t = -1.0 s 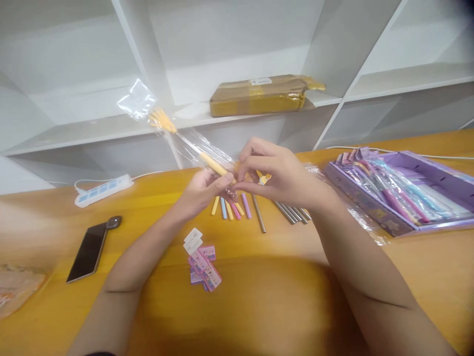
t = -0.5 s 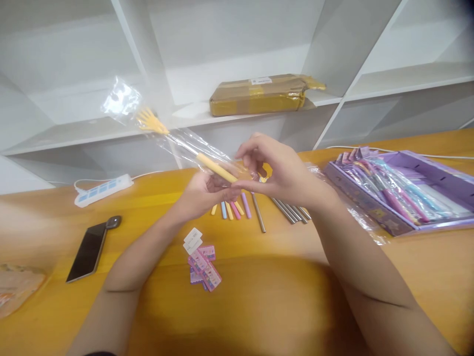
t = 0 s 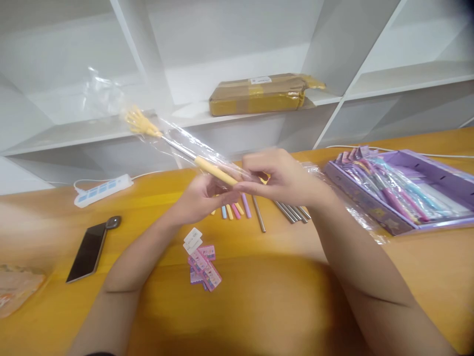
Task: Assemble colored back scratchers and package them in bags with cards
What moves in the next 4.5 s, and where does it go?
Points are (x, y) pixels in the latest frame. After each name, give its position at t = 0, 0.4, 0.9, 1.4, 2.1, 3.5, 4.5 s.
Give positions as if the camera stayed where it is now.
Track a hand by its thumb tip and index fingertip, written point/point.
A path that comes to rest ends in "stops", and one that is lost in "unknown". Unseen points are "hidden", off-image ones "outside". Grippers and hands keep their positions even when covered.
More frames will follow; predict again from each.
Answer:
yellow back scratcher in clear bag: (181, 150) (183, 152) (186, 159) (183, 162) (184, 157) (182, 149) (225, 199)
left hand: (243, 197)/(246, 186) (243, 195)/(249, 183) (244, 197)/(242, 193) (246, 197)/(245, 199) (242, 193)/(242, 204) (229, 202)/(229, 201) (211, 182)/(210, 170)
right hand: (231, 189)/(261, 184) (234, 184)/(254, 190) (235, 179)/(257, 187) (235, 177)/(259, 186) (240, 174)/(258, 186) (231, 184)/(237, 186) (226, 208)/(233, 208)

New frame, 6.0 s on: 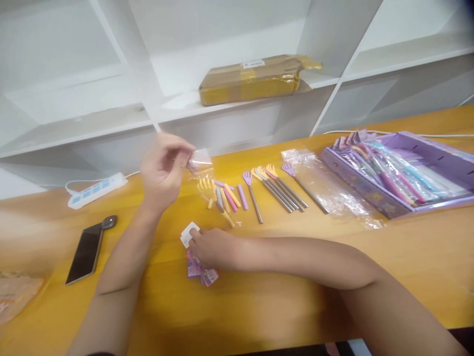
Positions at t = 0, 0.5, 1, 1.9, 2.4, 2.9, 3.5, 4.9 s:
yellow back scratcher in clear bag: (215, 198) (204, 202) (218, 210) (226, 197) (231, 196) (232, 197) (230, 197) (234, 201)
pink header card: (201, 266) (190, 261) (214, 184) (231, 150) (231, 141) (235, 131) (230, 141) (221, 164)
left hand: (193, 152)/(192, 153) (186, 148)/(188, 148) (193, 151)/(183, 150) (208, 170)/(196, 157) (212, 181)/(215, 143) (205, 179)/(212, 146) (198, 178)/(210, 146) (204, 185)/(217, 141)
right hand: (198, 252)/(196, 247) (202, 264)/(199, 258) (221, 182)/(226, 188) (231, 153)/(245, 153) (239, 141)/(246, 145) (249, 132)/(245, 133) (243, 139)/(235, 142) (244, 153)/(225, 155)

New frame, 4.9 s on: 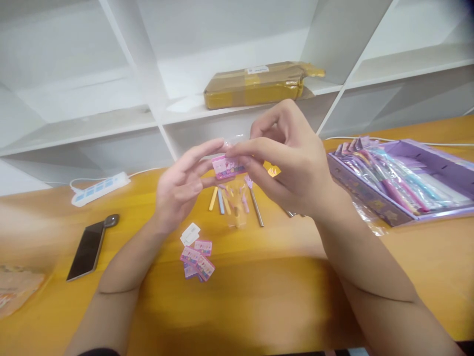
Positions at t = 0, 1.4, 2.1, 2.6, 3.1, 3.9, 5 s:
yellow back scratcher in clear bag: (236, 203) (235, 202) (235, 202) (234, 201) (233, 202) (233, 202) (225, 186)
pink header card: (224, 166) (236, 163) (223, 167) (226, 164) (224, 166) (230, 167) (199, 140)
left hand: (207, 186)/(221, 144) (220, 181)/(235, 171) (231, 188)/(225, 159) (227, 178)/(219, 155) (226, 178)/(217, 155) (229, 186)/(219, 152) (220, 169)/(203, 146)
right hand: (247, 157)/(228, 157) (232, 172)/(237, 162) (238, 173)/(238, 179) (229, 173)/(247, 169) (233, 170)/(247, 168) (246, 168)/(256, 165) (236, 203)/(240, 200)

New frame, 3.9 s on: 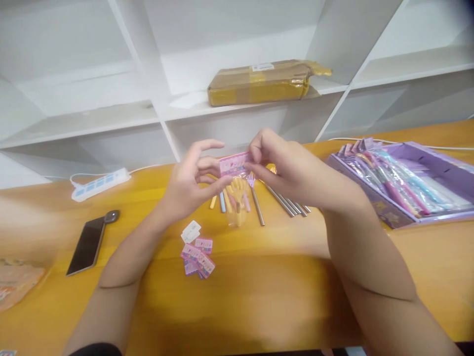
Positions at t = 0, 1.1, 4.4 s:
yellow back scratcher in clear bag: (236, 200) (229, 184) hidden
pink header card: (235, 164) (200, 137) hidden
left hand: (233, 183)/(224, 149) (224, 167)/(207, 143) (208, 161)/(208, 151)
right hand: (251, 165)/(262, 162) (238, 201)/(242, 198) (349, 148)/(343, 147)

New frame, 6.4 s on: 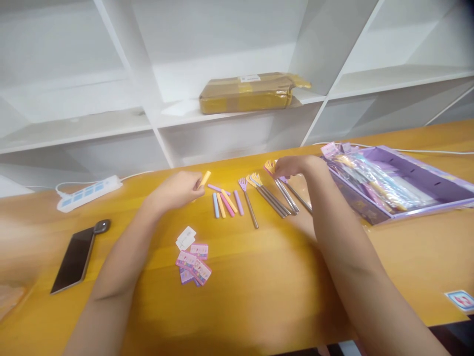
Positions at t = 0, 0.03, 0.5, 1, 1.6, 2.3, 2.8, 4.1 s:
yellow handle grip: (204, 180) (204, 180) (205, 181) (206, 182) (206, 181) (210, 173) (207, 168) (209, 169)
telescopic rod with yellow claw: hidden hidden (285, 183) (287, 182) (273, 156) (265, 146) (264, 142) (268, 146)
left hand: (198, 190)/(192, 191) (198, 190)/(192, 191) (199, 191)/(193, 192) (200, 191)/(193, 194) (200, 191)/(195, 193) (203, 180)/(200, 185) (199, 177)/(199, 181) (198, 181)/(208, 175)

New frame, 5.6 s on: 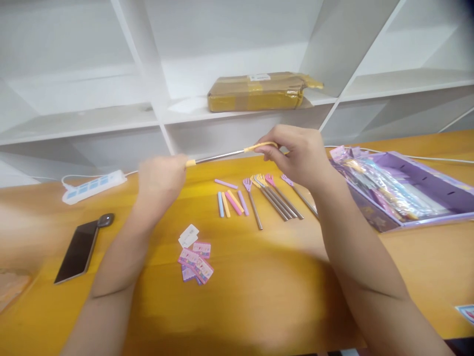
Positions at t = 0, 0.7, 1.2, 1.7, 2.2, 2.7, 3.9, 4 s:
yellow handle grip: (188, 163) (192, 165) (197, 169) (198, 171) (199, 172) (198, 172) (128, 144) (112, 143)
telescopic rod with yellow claw: (233, 152) (228, 159) (222, 165) (220, 167) (220, 168) (221, 170) (240, 126) (251, 121)
left hand: (175, 167)/(176, 176) (174, 172)/(177, 179) (179, 174)/(183, 182) (184, 173)/(183, 184) (183, 176)/(184, 185) (179, 176)/(184, 183) (140, 152)/(143, 159) (138, 150)/(140, 156)
right hand: (255, 147)/(254, 155) (246, 156)/(247, 159) (236, 164)/(240, 167) (232, 166)/(238, 170) (230, 169)/(236, 172) (231, 171)/(243, 175) (346, 99)/(331, 104) (367, 97)/(349, 105)

